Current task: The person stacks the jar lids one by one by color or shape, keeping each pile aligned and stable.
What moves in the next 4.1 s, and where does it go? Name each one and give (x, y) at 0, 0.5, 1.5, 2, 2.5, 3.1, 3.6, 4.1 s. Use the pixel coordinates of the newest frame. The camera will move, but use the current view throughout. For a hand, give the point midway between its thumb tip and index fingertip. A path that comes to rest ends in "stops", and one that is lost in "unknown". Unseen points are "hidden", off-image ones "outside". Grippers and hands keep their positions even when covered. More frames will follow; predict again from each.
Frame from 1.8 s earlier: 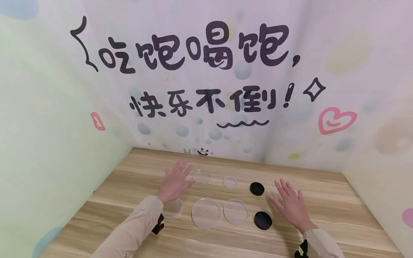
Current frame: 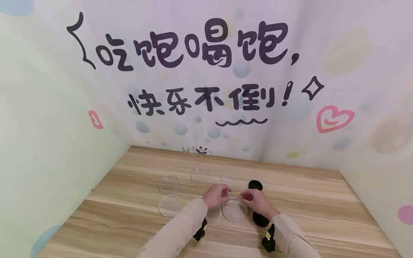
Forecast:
large clear plastic lid: (234, 210) (234, 210) (234, 209) (232, 209) (233, 205) (230, 200) (226, 198) (218, 198)
left hand: (229, 195) (228, 196) (225, 197) (226, 196) (227, 192) (224, 188) (219, 187) (212, 188)
right hand: (240, 198) (241, 200) (241, 201) (241, 201) (241, 197) (239, 192) (235, 191) (226, 191)

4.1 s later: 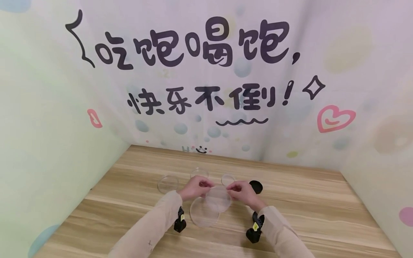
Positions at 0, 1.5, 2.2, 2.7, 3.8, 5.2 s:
large clear plastic lid: (219, 199) (205, 208) (205, 210) (205, 210) (206, 210) (201, 209)
left hand: (212, 188) (200, 197) (199, 199) (199, 199) (200, 198) (191, 187)
right hand: (227, 191) (214, 198) (213, 199) (213, 199) (213, 199) (208, 191)

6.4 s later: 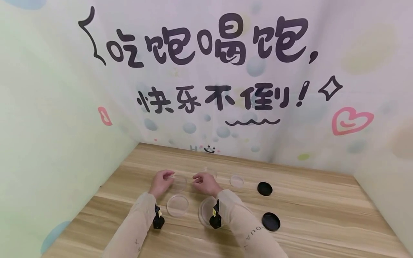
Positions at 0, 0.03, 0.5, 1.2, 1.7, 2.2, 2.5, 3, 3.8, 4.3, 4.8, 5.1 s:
clear plastic lid: (178, 183) (178, 183) (176, 183) (177, 184) (178, 181) (186, 179) (195, 181) (204, 186) (213, 201) (215, 208) stops
left hand: (173, 177) (173, 177) (168, 179) (168, 181) (168, 177) (177, 174) (186, 175) (196, 178) (206, 192) (208, 198) stops
right hand: (193, 181) (192, 181) (184, 182) (185, 182) (187, 179) (197, 176) (203, 175) (212, 178) (221, 193) (221, 199) stops

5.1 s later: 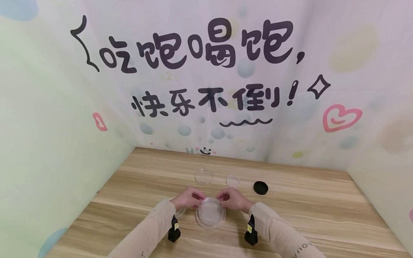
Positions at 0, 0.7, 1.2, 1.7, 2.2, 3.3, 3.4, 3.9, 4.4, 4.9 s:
left hand: (204, 201) (204, 202) (204, 202) (204, 197) (199, 191) (196, 177) (197, 177) (196, 176) (198, 178) (198, 181)
right hand: (218, 202) (218, 202) (218, 201) (217, 199) (220, 195) (213, 181) (213, 180) (212, 178) (211, 178) (212, 181)

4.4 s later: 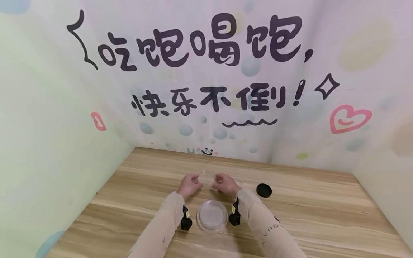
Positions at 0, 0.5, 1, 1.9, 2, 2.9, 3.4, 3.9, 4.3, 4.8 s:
clear plastic lid: (206, 180) (206, 184) (208, 187) (209, 187) (209, 186) (212, 191) (212, 200) (212, 210) (213, 212) (213, 213)
left hand: (200, 180) (200, 183) (200, 185) (200, 183) (200, 182) (203, 187) (203, 194) (205, 201) (205, 203) (205, 206)
right hand: (213, 180) (214, 183) (217, 186) (217, 183) (217, 182) (221, 186) (221, 194) (220, 200) (219, 203) (219, 205)

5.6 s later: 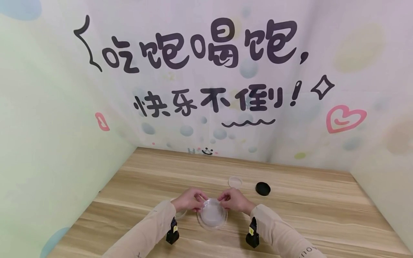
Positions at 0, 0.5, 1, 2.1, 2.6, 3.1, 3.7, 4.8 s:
clear plastic lid: (181, 213) (181, 213) (181, 213) (181, 213) (181, 213) (177, 207) (179, 204) (208, 204)
left hand: (205, 203) (206, 203) (203, 198) (182, 187) (174, 193) (172, 198) (174, 193) (201, 196)
right hand: (219, 203) (219, 202) (218, 200) (191, 189) (186, 194) (185, 200) (187, 194) (214, 195)

